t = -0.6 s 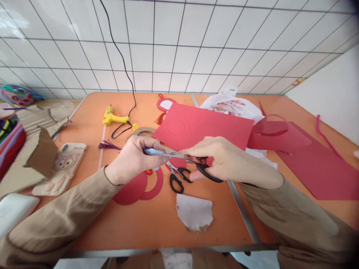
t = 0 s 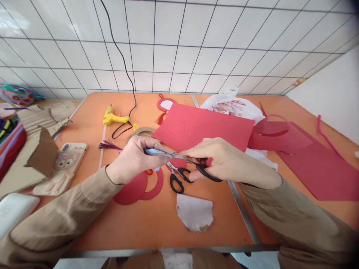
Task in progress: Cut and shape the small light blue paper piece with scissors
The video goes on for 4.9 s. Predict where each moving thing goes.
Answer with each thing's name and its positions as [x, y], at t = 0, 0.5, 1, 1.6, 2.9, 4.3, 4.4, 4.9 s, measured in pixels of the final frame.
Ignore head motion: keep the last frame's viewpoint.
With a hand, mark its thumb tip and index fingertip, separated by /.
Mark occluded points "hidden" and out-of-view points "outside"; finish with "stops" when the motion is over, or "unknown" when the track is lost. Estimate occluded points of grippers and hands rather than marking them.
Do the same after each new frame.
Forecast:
small light blue folded piece: [156, 152] [156, 151] [159, 155] [162, 160] [170, 151] [165, 148] stops
large black-handled scissors: [189, 158] [190, 159] [186, 143] [182, 149] [194, 142] [189, 141] stops
left hand: [172, 161]/[171, 160] [171, 160]/[169, 157] [172, 161]/[167, 163] [170, 164]/[169, 168] [185, 167]/[185, 174] [174, 155]/[170, 161] [173, 154]/[171, 161] [180, 157]/[174, 163]
right hand: [184, 173]/[189, 172] [184, 176]/[185, 169] [171, 164]/[166, 137] [178, 164]/[165, 150] [182, 154]/[175, 134] [178, 159]/[170, 140] stops

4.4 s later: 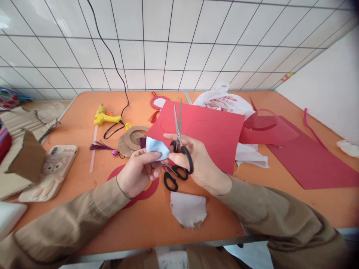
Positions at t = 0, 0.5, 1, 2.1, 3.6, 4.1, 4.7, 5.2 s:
small light blue folded piece: [157, 147] [155, 148] [156, 149] [158, 151] [133, 127] [138, 130] [141, 134] [141, 133]
large black-handled scissors: [179, 139] [178, 140] [180, 141] [176, 140] [170, 153] [167, 155] [163, 157] [164, 157]
left hand: [164, 152]/[163, 160] [171, 156]/[166, 161] [171, 158]/[165, 162] [171, 164]/[164, 164] [149, 134]/[145, 135] [153, 138]/[148, 139] [155, 141]/[151, 143] [154, 142]/[151, 143]
right hand: [169, 157]/[161, 138] [169, 157]/[161, 138] [170, 157]/[163, 137] [168, 157]/[161, 140] [168, 172]/[155, 160] unknown

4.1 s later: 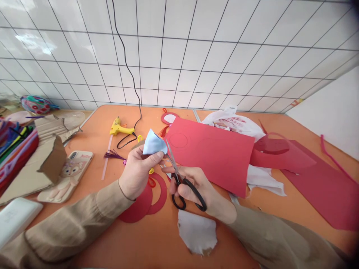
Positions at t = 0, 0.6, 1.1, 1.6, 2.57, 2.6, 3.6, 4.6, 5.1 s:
small light blue folded piece: [154, 143] [156, 147] [155, 146] [155, 147] [155, 146] [155, 147] [153, 144] [163, 155] [161, 163]
large black-handled scissors: [179, 169] [176, 171] [176, 171] [176, 171] [176, 171] [176, 171] [175, 172] [184, 153] [176, 161]
left hand: [167, 152]/[162, 152] [168, 155]/[164, 156] [167, 156]/[164, 157] [167, 157]/[164, 157] [167, 157]/[164, 157] [168, 157]/[165, 157] [166, 153]/[162, 153] [176, 167]/[174, 163] [181, 178]/[173, 174]

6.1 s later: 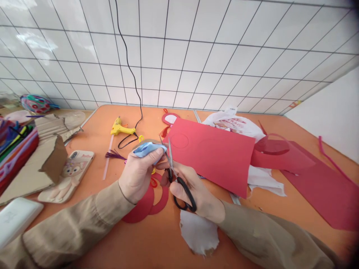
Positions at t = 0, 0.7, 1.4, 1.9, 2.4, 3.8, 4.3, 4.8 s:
left hand: [166, 148]/[165, 151] [166, 149]/[160, 155] [165, 149]/[158, 156] unknown
right hand: [170, 186]/[157, 175] [166, 179]/[158, 173] [164, 179]/[159, 176] [161, 178]/[160, 177] stops

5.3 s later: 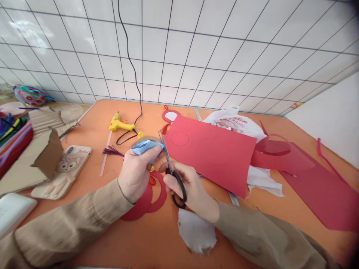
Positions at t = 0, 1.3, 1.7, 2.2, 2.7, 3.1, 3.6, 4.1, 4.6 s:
large black-handled scissors: [169, 162] [168, 164] [168, 163] [178, 159] stops
right hand: [158, 178]/[161, 177] [160, 177]/[160, 177] [164, 177]/[162, 177] [176, 174]/[172, 171] [172, 181]/[175, 175] [167, 180]/[174, 175] [165, 181]/[175, 176] [162, 181]/[171, 174] [165, 175]/[170, 172]

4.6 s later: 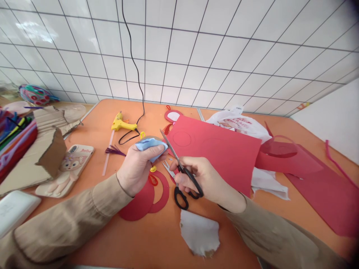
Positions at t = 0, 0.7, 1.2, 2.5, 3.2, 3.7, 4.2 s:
small light blue folded piece: [150, 145] [161, 154] [156, 146] [167, 164] [172, 157] [170, 156] [165, 146]
large black-handled scissors: [178, 160] [197, 148] [189, 148] [182, 156] [191, 145] [191, 146] [194, 146]
left hand: [167, 146]/[164, 147] [180, 163]/[178, 153] [174, 153]/[171, 152] [184, 178]/[178, 174] [187, 171]/[179, 169] [184, 166]/[180, 170] [177, 157]/[171, 160]
right hand: [168, 176]/[173, 172] [175, 164]/[179, 149] [180, 166]/[177, 154] [179, 173]/[166, 147] [184, 162]/[175, 141] [183, 163]/[174, 142] [195, 159]/[175, 155]

